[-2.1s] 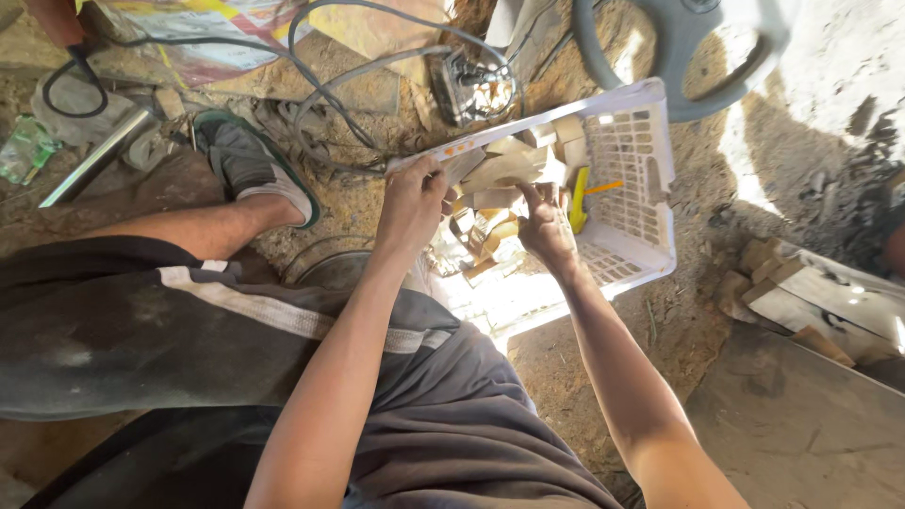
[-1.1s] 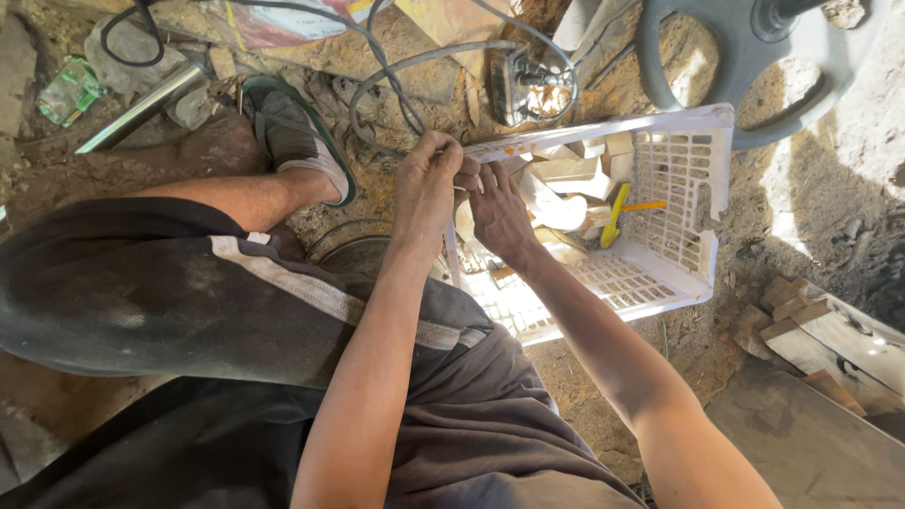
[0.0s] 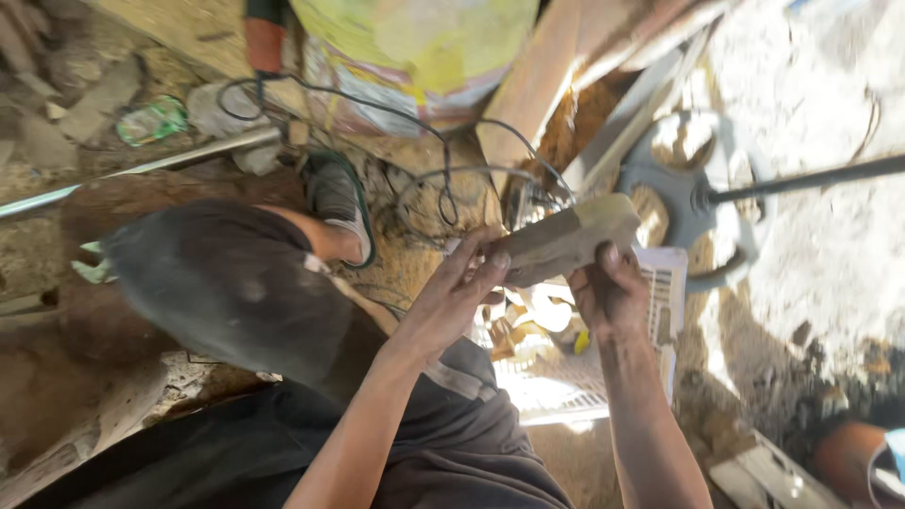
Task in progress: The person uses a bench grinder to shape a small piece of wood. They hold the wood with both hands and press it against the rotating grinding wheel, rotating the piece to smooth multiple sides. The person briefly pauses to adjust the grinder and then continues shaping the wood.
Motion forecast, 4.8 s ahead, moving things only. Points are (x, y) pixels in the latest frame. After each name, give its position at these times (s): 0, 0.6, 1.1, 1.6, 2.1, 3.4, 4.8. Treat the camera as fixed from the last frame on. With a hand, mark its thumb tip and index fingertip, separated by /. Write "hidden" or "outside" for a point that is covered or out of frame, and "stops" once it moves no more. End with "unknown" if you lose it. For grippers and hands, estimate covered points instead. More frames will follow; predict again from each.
curved pale wooden block: (560, 240) (164, 433) outside outside outside (28, 304) outside
left hand: (498, 261)/(498, 237) (56, 445)/(74, 391) outside outside outside outside/(14, 491) outside/(55, 330)
right hand: (612, 246)/(594, 214) (231, 460)/(231, 389) outside outside outside outside/(3, 289) outside

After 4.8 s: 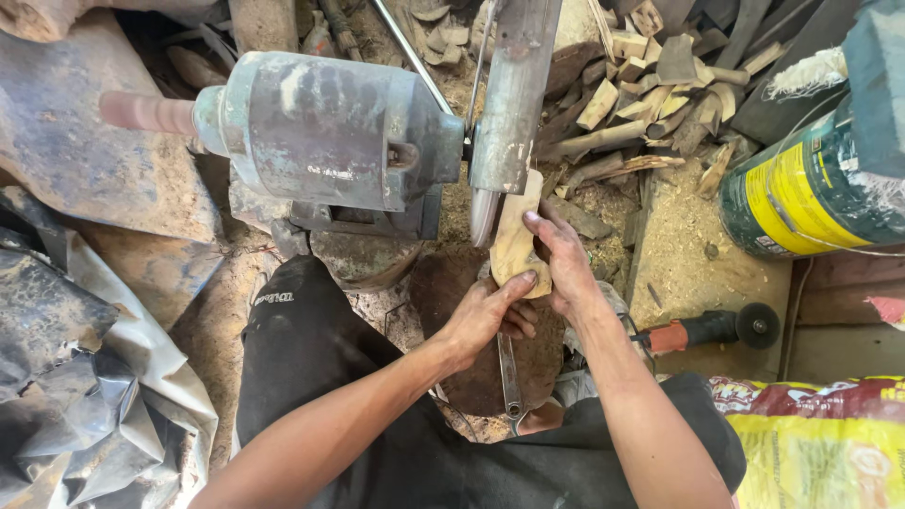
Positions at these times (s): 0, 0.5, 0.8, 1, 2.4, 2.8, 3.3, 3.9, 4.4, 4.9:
curved pale wooden block: (516, 238) (510, 239) (509, 240) (508, 239) (511, 240) (506, 244) (508, 243) (508, 246) (503, 254) (508, 247)
left hand: (526, 276)/(533, 299) (521, 270)/(530, 293) (522, 271)/(530, 296) (521, 270)/(530, 297) (520, 259)/(531, 282) (519, 271)/(530, 294) (518, 266)/(528, 286) (517, 269)/(526, 290) (517, 280)/(530, 300) (518, 264)/(527, 282)
right hand: (530, 215)/(524, 195) (531, 207)/(517, 194) (533, 202)/(517, 192) (535, 198)/(517, 192) (530, 195)/(520, 178) (524, 204)/(514, 188) (528, 200)/(517, 186) (525, 204)/(514, 191) (521, 212)/(511, 198) (530, 202)/(518, 188)

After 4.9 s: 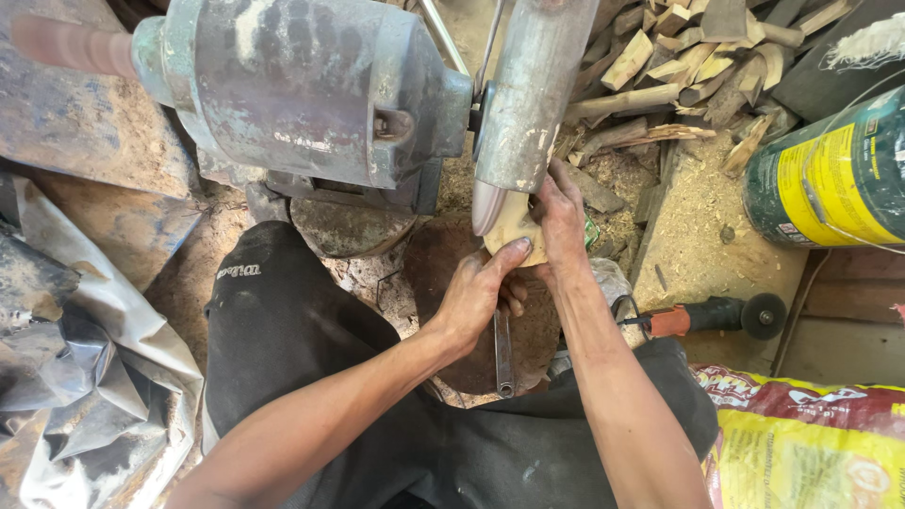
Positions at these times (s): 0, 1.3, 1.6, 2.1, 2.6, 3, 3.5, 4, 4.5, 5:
curved pale wooden block: (512, 223) (508, 232) (515, 223) (541, 214) (564, 251) (542, 271) (538, 277) (510, 205) (508, 204) (504, 210)
left hand: (521, 245)/(530, 263) (519, 261)/(529, 279) (522, 246)/(530, 266) (538, 271)/(518, 265) (511, 293)/(492, 256) (500, 279)/(521, 270) (506, 270)/(530, 263) (515, 264)/(520, 259) (513, 243)/(515, 239) (510, 248)/(512, 248)
right hand: (540, 174)/(527, 155) (533, 181)/(521, 163) (542, 171)/(530, 151) (583, 192)/(556, 177) (661, 240)/(600, 219) (568, 317)/(587, 273) (572, 254)/(573, 230) (540, 164)/(547, 138) (524, 147)/(541, 113) (522, 156)/(538, 120)

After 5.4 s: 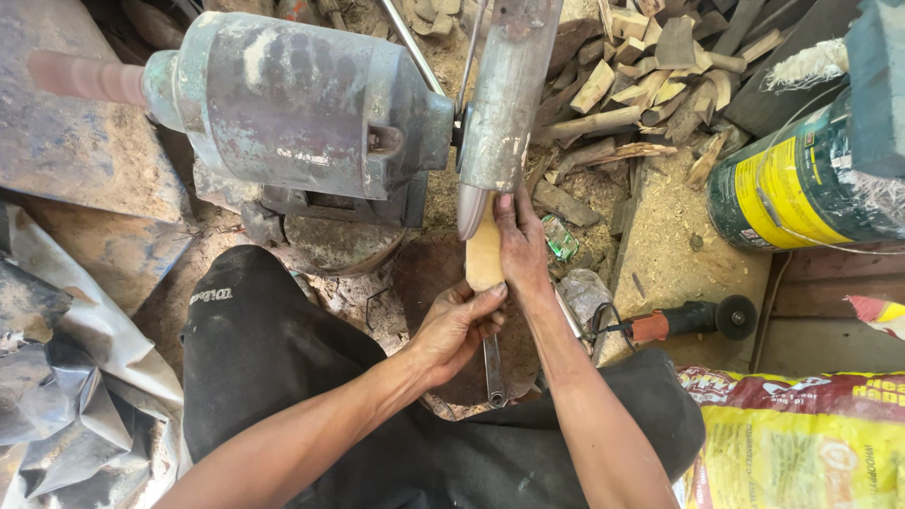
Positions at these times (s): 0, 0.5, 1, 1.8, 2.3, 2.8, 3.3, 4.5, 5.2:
curved pale wooden block: (485, 243) (492, 234) (494, 227) (490, 228) (482, 248) (484, 245) (490, 230) (493, 226) (485, 248)
left hand: (498, 290)/(498, 287) (507, 270)/(507, 265) (506, 251)/(504, 250) (504, 263)/(503, 266) (502, 289)/(501, 296) (505, 282)/(505, 286) (508, 257)/(504, 265) (510, 245)/(508, 251) (499, 276)/(503, 293)
right hand: (503, 197)/(508, 170) (506, 183)/(504, 157) (501, 169)/(508, 141) (506, 184)/(514, 149) (497, 202)/(503, 175) (501, 193)/(508, 166) (502, 174)/(513, 145) (500, 168)/(521, 132) (504, 198)/(510, 168)

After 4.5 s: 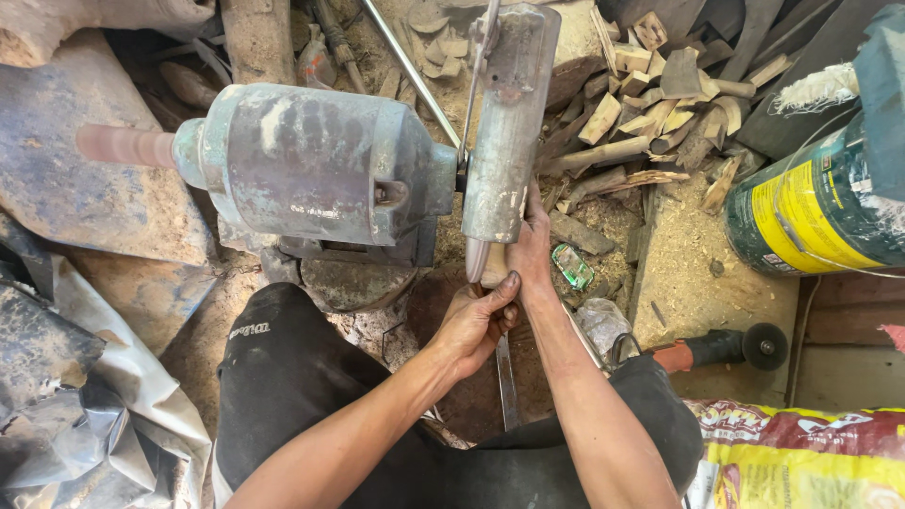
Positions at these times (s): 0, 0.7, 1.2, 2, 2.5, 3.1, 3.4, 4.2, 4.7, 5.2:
curved pale wooden block: (495, 259) (487, 281) (484, 285) (492, 271) (548, 255) (506, 252) (499, 257) (491, 269) (486, 282) (508, 298)
left hand: (512, 278)/(510, 283) (501, 309)/(507, 325) (501, 331)/(503, 344) (506, 295)/(508, 309) (544, 329)/(530, 305) (511, 283)/(507, 301) (507, 275)/(506, 293) (502, 291)/(505, 311) (503, 313)/(505, 329) (503, 357)/(483, 309)
right hand: (500, 202)/(519, 166) (503, 233)/(509, 202) (501, 247)/(507, 219) (508, 222)/(497, 221) (593, 242)/(558, 228) (516, 205)/(534, 177) (506, 204)/(516, 177) (501, 228)/(500, 212) (500, 228)/(507, 199) (581, 273)/(530, 259)

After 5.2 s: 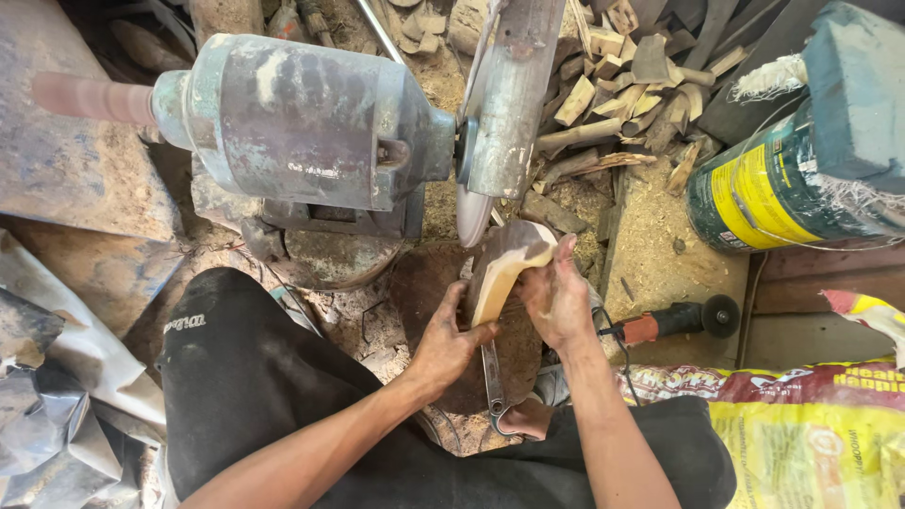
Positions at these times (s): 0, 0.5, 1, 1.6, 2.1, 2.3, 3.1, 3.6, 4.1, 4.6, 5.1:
curved pale wooden block: (502, 269) (503, 291) (513, 264) (496, 247) (491, 253) (487, 255) (484, 263) (481, 268) (497, 259) stops
left hand: (497, 327)/(476, 282) (480, 323)/(455, 273) (491, 310)/(476, 292) (500, 275)/(494, 252) (494, 269)/(490, 251) (491, 270)/(487, 252) (486, 280)/(485, 261) (481, 292)/(479, 269) (505, 293)/(495, 265) (504, 282)/(504, 264) (497, 283)/(496, 262)
right hand: (575, 241)/(523, 230) (552, 282)/(542, 264) (516, 279)/(519, 242) (531, 188)/(520, 166) (518, 189)/(506, 176) (519, 194)/(511, 179) (514, 206)/(506, 183) (515, 208)/(500, 195) (529, 202)/(532, 178) (529, 197)/(520, 184) (525, 203)/(523, 190)

